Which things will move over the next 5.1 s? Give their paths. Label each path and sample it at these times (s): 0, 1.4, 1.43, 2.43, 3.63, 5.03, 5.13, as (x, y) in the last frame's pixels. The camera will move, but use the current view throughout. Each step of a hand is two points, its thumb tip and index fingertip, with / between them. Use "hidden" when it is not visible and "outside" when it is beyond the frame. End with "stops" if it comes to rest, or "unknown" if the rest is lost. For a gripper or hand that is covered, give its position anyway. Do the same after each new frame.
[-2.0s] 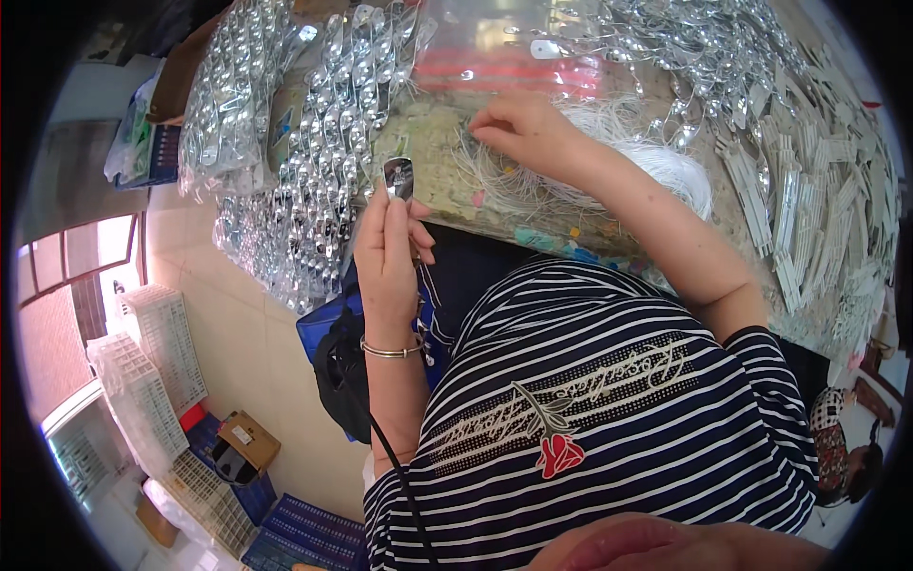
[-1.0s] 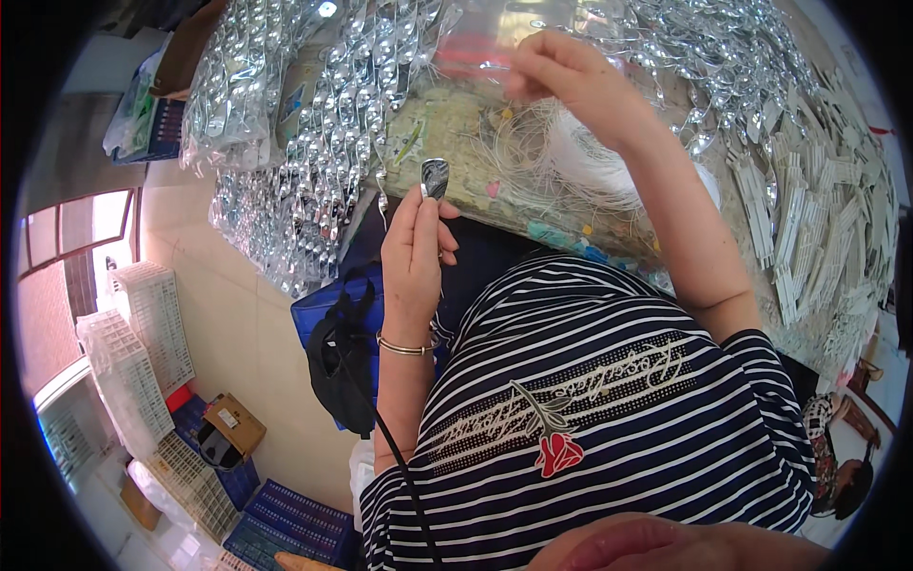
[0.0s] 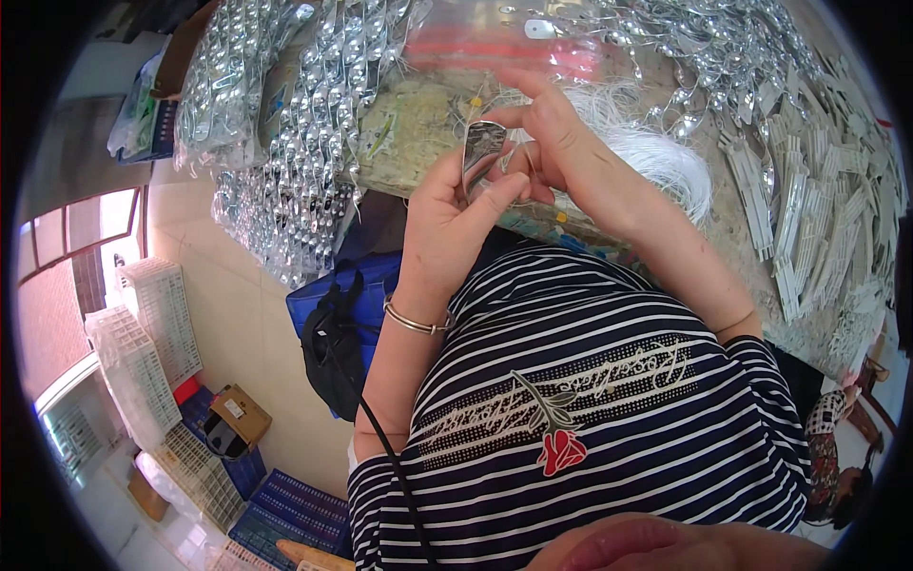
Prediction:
silver twisted spiral rod: (479, 160) (471, 150) (472, 150) (484, 157) (554, 206) (413, 221) (387, 241)
thin white string: (511, 151) (516, 157) (516, 156) (515, 149) (564, 188) (463, 214) (444, 235)
left hand: (516, 182)/(506, 149) (480, 177)/(484, 150) (478, 178)/(484, 151) (496, 195)/(483, 147) (542, 241)/(554, 194) (407, 208)/(409, 201) (381, 229)/(384, 220)
right hand: (542, 97)/(501, 79) (534, 161)/(534, 160) (532, 162)/(534, 161) (531, 156)/(531, 153) (562, 166)/(561, 171) (572, 139)/(560, 134) (524, 190)/(518, 180)

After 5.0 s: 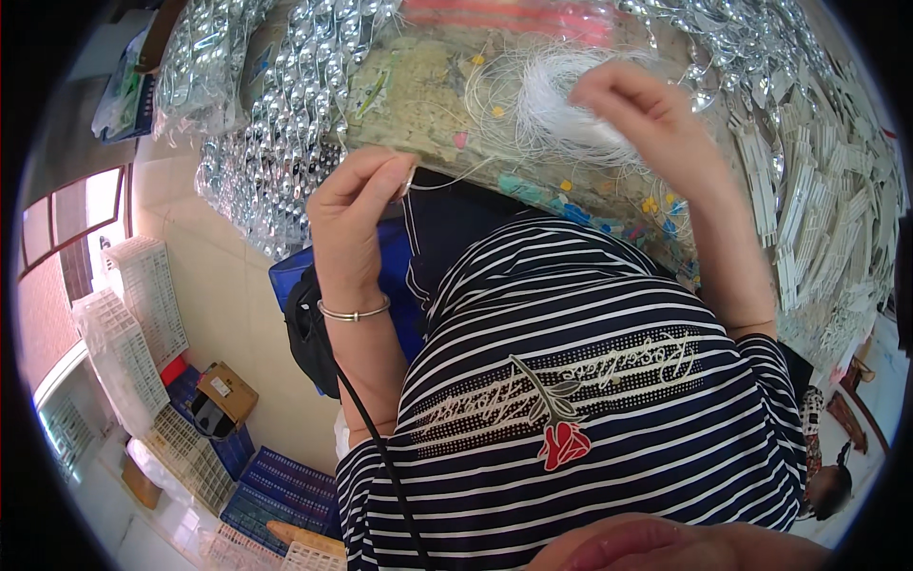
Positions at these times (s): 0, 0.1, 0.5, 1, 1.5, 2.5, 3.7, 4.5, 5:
silver twisted spiral rod: (407, 183) (377, 204) (295, 273) (338, 268) (391, 208) hidden (415, 213) (417, 179) (407, 187)
thin white string: (464, 176) (440, 199) (376, 239) (357, 255) (424, 212) (557, 92) (584, 105) (573, 99) (570, 107)
left hand: (401, 168)/(403, 160) (371, 190)/(375, 181) (287, 255)/(293, 251) (332, 249)/(335, 243) (378, 192)/(378, 180) (492, 129)/(495, 116) (539, 143)/(545, 139) (560, 115)/(563, 102) (553, 122)/(557, 112)
right hand: (587, 101)/(574, 96) (530, 154)/(524, 143) (480, 181)/(475, 171) (492, 63)/(482, 35) (472, 241)/(477, 255) (636, 83)/(627, 83) (629, 79)/(623, 74) (608, 76)/(585, 68) (589, 95)/(572, 82)

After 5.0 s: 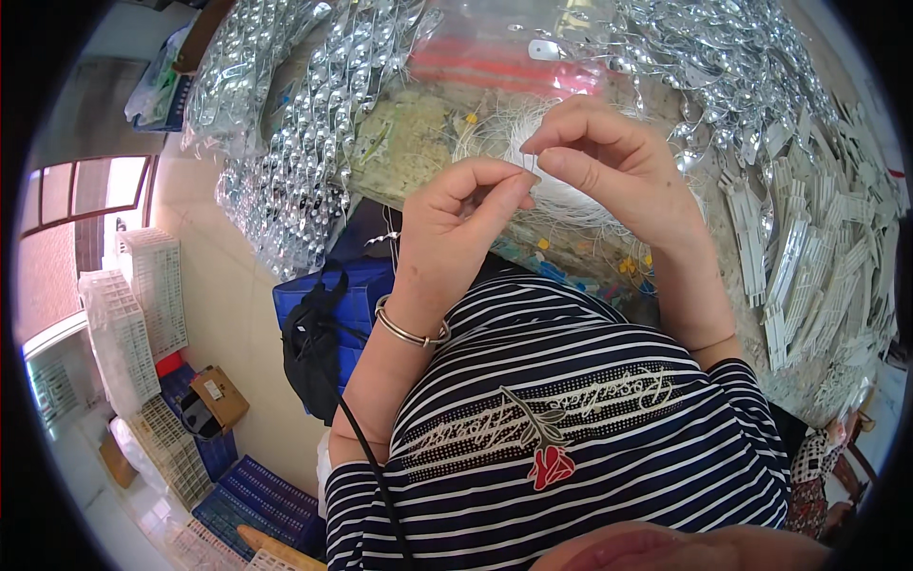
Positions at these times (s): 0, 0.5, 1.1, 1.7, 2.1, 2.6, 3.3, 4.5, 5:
silver twisted spiral rod: (384, 238) (382, 239) (387, 241) (380, 262) (378, 266) hidden hidden hidden hidden
thin white string: (536, 171) (538, 174) (540, 177) (524, 182) (518, 179) (534, 162) (510, 175) (494, 168) (504, 174)
left hand: (518, 186)/(525, 176) (523, 189)/(530, 179) (530, 195)/(536, 185) (508, 190)/(512, 176) (504, 194)/(511, 186) (493, 192)/(495, 176) (500, 189)/(504, 172) (490, 184)/(494, 172) (488, 186)/(495, 173)
right hand: (551, 161)/(536, 148) (546, 161)/(541, 153) (541, 168)/(542, 164) (557, 150)/(532, 143) (542, 185)/(527, 175) (567, 143)/(570, 140) (543, 179)/(537, 183) (519, 200)/(511, 189) (521, 199)/(519, 189)

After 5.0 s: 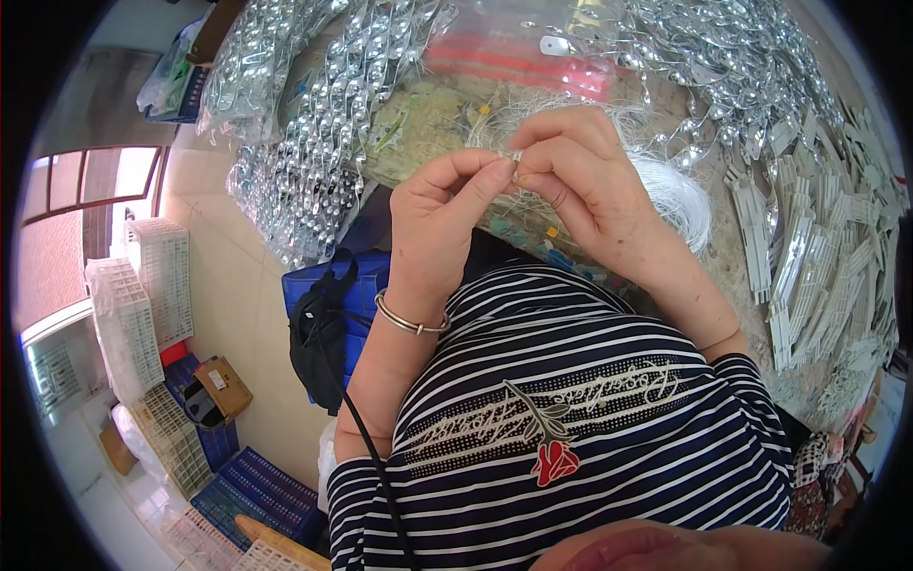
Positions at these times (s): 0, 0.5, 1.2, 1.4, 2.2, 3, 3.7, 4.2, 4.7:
left hand: (500, 169)/(507, 158) (520, 186)/(524, 182) (502, 182)/(502, 170) (503, 184)/(502, 172) (509, 180)/(513, 169) stops
right hand: (531, 182)/(529, 172) (540, 162)/(542, 163) (539, 169)/(533, 160) (537, 170)/(533, 159) (537, 173)/(540, 163) (535, 171)/(533, 165) (536, 163)/(532, 157) (536, 165)/(530, 160) (534, 171)/(520, 158)

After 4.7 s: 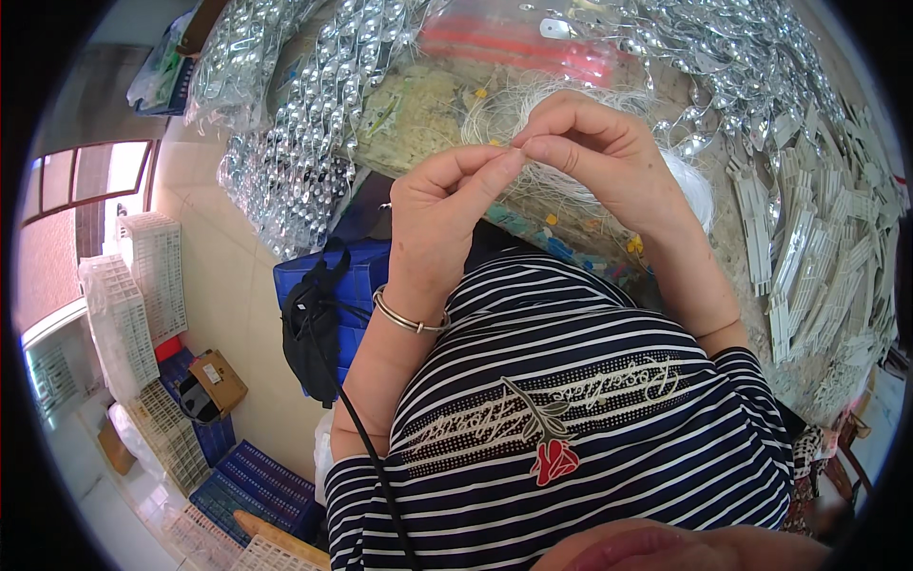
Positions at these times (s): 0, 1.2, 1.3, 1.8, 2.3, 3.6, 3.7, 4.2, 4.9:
silver twisted spiral rod: (385, 206) (389, 202) (389, 205) (441, 205) (486, 207) (331, 47) (332, 47) hidden hidden
thin white string: (518, 148) (528, 151) (539, 160) (567, 148) (576, 157) hidden hidden hidden hidden
silver twisted spiral rod: hidden hidden hidden hidden hidden hidden hidden (490, 38) (403, 115)
left hand: (508, 168)/(510, 155) (513, 167)/(518, 160) (517, 172)/(522, 165) (493, 196)/(497, 185) (489, 236)/(493, 194) (316, 94)/(320, 54) (317, 95)/(319, 56) (356, 62)/(332, 20) (399, 141)/(412, 123)
right hand: (535, 155)/(520, 142) (549, 139)/(540, 146) (562, 130)/(551, 141) (652, 74)/(642, 93) (694, 64)/(680, 71) outside outside outside (543, 78)/(542, 61)

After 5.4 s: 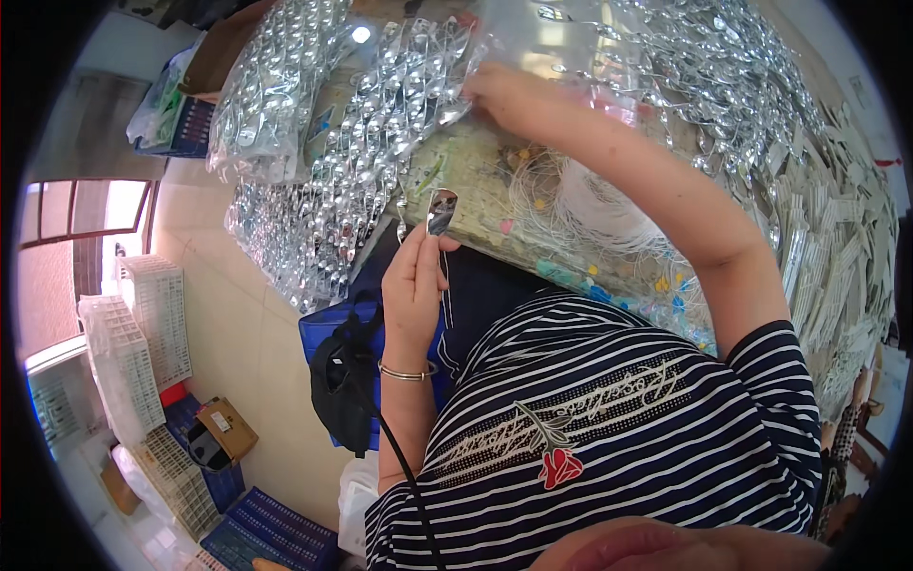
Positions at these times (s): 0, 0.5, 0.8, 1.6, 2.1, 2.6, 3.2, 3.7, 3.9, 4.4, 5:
silver twisted spiral rod: (439, 218) (450, 231) (454, 237) (476, 233) (490, 193) (510, 183) (477, 188) (500, 194) (473, 195) (551, 197) (522, 186)
silver twisted spiral rod: (454, 110) (448, 82) (447, 107) hidden hidden hidden hidden hidden hidden hidden hidden
thin white string: hidden hidden hidden (581, 120) (595, 157) (596, 174) (539, 197) (548, 204) (561, 177) (582, 173) (563, 164)
left hand: (432, 242)/(442, 223) (442, 253)/(451, 233) (446, 259)/(457, 241) (466, 253)/(483, 245) (527, 208)/(527, 182) (559, 199)/(564, 191) (522, 202)/(523, 199) (539, 211)/(536, 209) (517, 207)/(514, 203) (542, 222)/(540, 201) (538, 218)/(519, 173)
right hand: (480, 103)/(473, 92) (474, 21)/(456, 8) (530, 87)/(530, 81) (591, 106)/(592, 112) (631, 154)/(624, 153) (628, 162)/(625, 162) (605, 159)/(595, 133) (568, 209)/(558, 199) (588, 178)/(579, 177) (598, 179)/(584, 175) (589, 169)/(577, 163)

